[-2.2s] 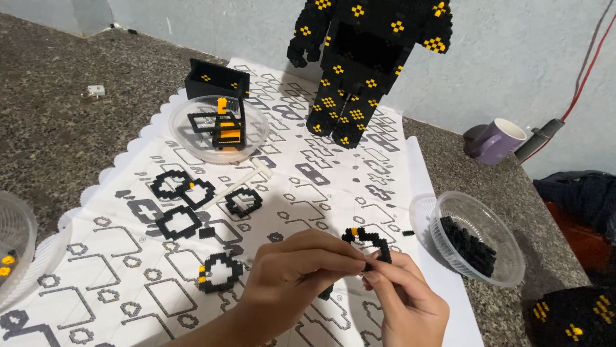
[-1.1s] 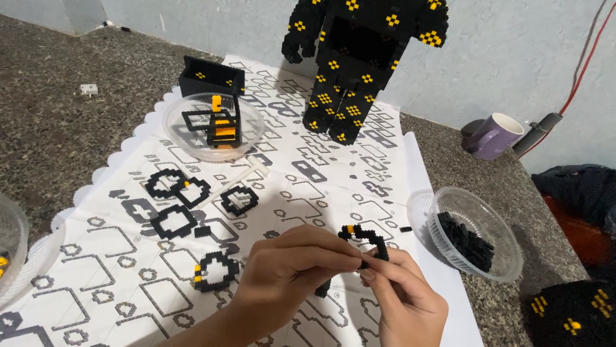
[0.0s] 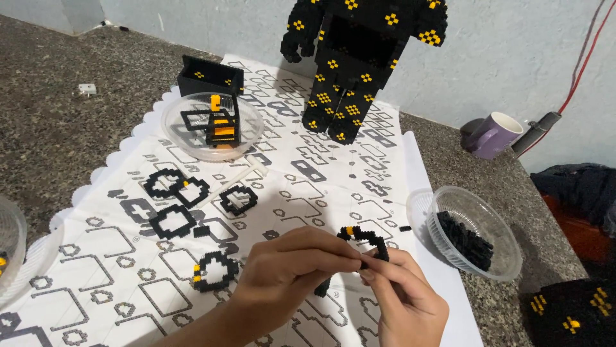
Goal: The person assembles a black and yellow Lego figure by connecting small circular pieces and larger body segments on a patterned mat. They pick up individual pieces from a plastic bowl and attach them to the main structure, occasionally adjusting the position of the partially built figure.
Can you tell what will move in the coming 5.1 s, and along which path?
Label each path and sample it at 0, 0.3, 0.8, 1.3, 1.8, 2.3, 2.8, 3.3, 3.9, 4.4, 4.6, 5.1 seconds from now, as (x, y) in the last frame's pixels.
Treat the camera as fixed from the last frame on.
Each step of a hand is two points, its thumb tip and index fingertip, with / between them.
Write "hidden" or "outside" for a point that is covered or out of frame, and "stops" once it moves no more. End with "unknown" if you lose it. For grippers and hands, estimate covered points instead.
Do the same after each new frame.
left hand: (341, 263)/(357, 265) (340, 265)/(356, 264) (339, 265)/(354, 265) (341, 266)/(356, 266) (337, 269)/(355, 269) (336, 276)/(350, 275) (330, 279)/(344, 275) (330, 277)/(344, 274) (330, 281)/(344, 274) (331, 285)/(344, 273) (335, 283)/(345, 274) (336, 280)/(345, 270)

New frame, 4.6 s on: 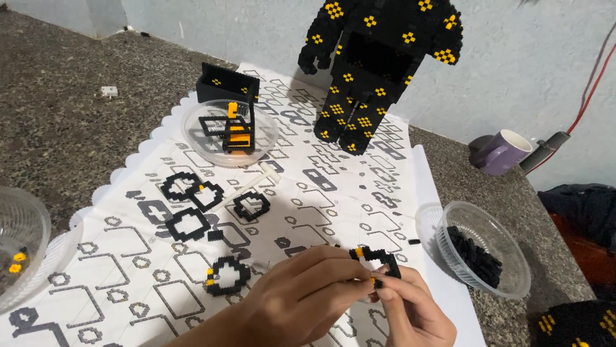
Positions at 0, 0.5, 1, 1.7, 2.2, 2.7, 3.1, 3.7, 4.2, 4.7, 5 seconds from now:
black brick ring with yellow accents: (374, 267) (376, 265) (375, 266) (375, 242) (377, 243) (389, 247) (380, 243) (375, 245) stops
left hand: (356, 295)/(366, 286) (358, 292)/(366, 282) (361, 293)/(368, 286) (343, 238)/(350, 227) (346, 241)/(340, 225) (358, 255)/(359, 242) (359, 255)/(355, 246) (359, 256)/(349, 251) (359, 256)/(346, 249) (358, 257)/(346, 251) (359, 257)/(345, 246)
right hand: (378, 287)/(375, 278) (378, 288)/(376, 278) (374, 285)/(371, 280) (385, 268)/(396, 247) (382, 266)/(381, 248) (383, 265)/(381, 255) (378, 267)/(376, 262) (376, 267)/(374, 262) (374, 271)/(374, 263) (374, 273)/(378, 270) (372, 274)/(376, 264)

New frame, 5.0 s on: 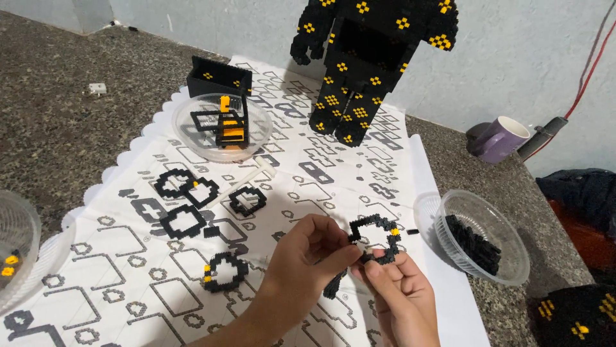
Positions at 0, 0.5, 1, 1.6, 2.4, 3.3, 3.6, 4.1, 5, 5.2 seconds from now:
left hand: (356, 250)/(342, 239) (355, 249)/(340, 237) (355, 251)/(342, 251) (361, 257)/(353, 237) (360, 251)/(352, 235) (358, 251)/(351, 229) (357, 244)/(355, 241) (357, 248)/(353, 242) (356, 250)/(355, 242) (366, 263)/(363, 232)
right hand: (371, 266)/(375, 256) (372, 267)/(385, 263) (373, 268)/(385, 265) (377, 268)/(392, 266) (376, 266)/(390, 267) (376, 266)/(389, 268) (378, 262)/(377, 250) (371, 266)/(386, 263) (373, 269)/(380, 244) (372, 268)/(380, 240)

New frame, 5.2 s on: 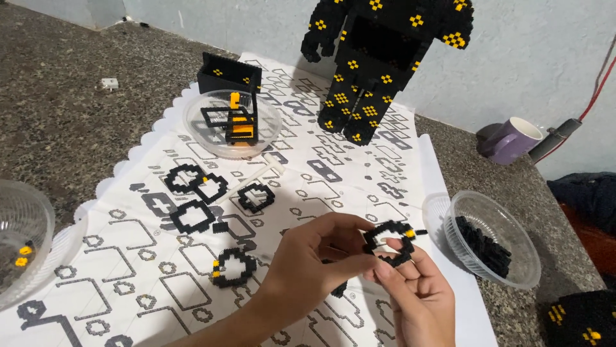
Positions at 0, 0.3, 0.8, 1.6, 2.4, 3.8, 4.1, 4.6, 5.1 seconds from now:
black brick ring with yellow accents: (389, 244) (378, 237) (461, 208) (351, 203) (343, 204) stops
small white plastic hammer: (254, 177) (254, 177) (254, 177) (261, 176) (333, 212) (310, 186) (321, 191) (312, 183) hidden
left hand: (377, 262)/(374, 232) (362, 250)/(355, 225) (356, 236)/(358, 225) (253, 199)/(237, 201) (302, 226)/(310, 234) (282, 198)/(297, 205) (299, 196)/(308, 212) (289, 189)/(289, 205) (299, 226)/(343, 210)
right hand: (381, 268)/(389, 241) (368, 271)/(386, 239) (458, 238)/(460, 223) (354, 215)/(359, 190) (354, 221)/(347, 213) (354, 221)/(350, 208) (352, 222)/(348, 209) (388, 212)/(378, 186) (423, 194)/(415, 181)

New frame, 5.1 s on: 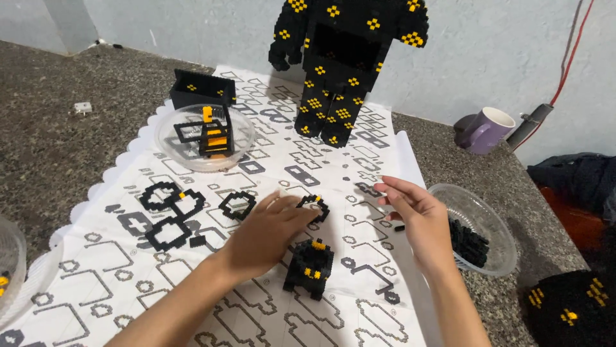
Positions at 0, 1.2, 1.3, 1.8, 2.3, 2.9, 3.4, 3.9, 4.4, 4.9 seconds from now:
black brick ring with yellow accents: (313, 208) (367, 224) (365, 234) (363, 231) (378, 223) (404, 215) (356, 236) (340, 253) (344, 263) (337, 251)
chunky black and yellow brick body segment: (309, 269) (309, 269) (309, 269) (296, 239) (280, 232) (283, 232) (273, 225) stops
left hand: (275, 232)/(316, 212) (317, 235)/(325, 214) (317, 234)/(319, 212) (304, 256)/(308, 213) (288, 243)/(286, 202) (298, 242)/(297, 212) (320, 245)/(327, 219) (325, 250)/(329, 229) (327, 260)/(332, 244) (320, 246)/(330, 234)
right hand: (389, 191)/(382, 178) (386, 225)/(375, 218) (385, 235)/(378, 233) (381, 232)/(374, 225) (400, 226)/(393, 215) (425, 221)/(420, 211) (377, 241)/(369, 226) (344, 255)/(338, 236) (343, 254)/(340, 240) (347, 251)/(344, 224)

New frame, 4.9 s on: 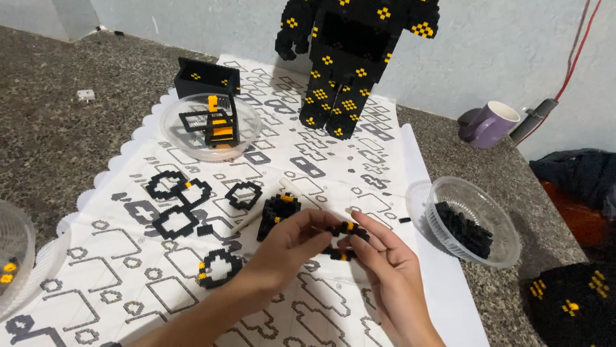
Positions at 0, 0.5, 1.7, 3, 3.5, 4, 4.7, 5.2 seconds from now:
black brick ring with yellow accents: (346, 241) (355, 232) (348, 242) (313, 253) (313, 252) (317, 251) (312, 257) (310, 258)
left hand: (330, 236)/(339, 224) (344, 242)/(343, 217) (342, 244)/(345, 205) (327, 241)/(332, 239) (326, 240)/(328, 241) (315, 212)/(317, 205) (292, 249)/(293, 252) (277, 252)/(279, 260)
right hand: (357, 241)/(353, 215) (376, 236)/(368, 216) (373, 246)/(365, 229) (331, 258)/(331, 240) (330, 255)/(326, 237) (343, 249)/(341, 231) (331, 257)/(327, 239) (334, 257)/(327, 238)

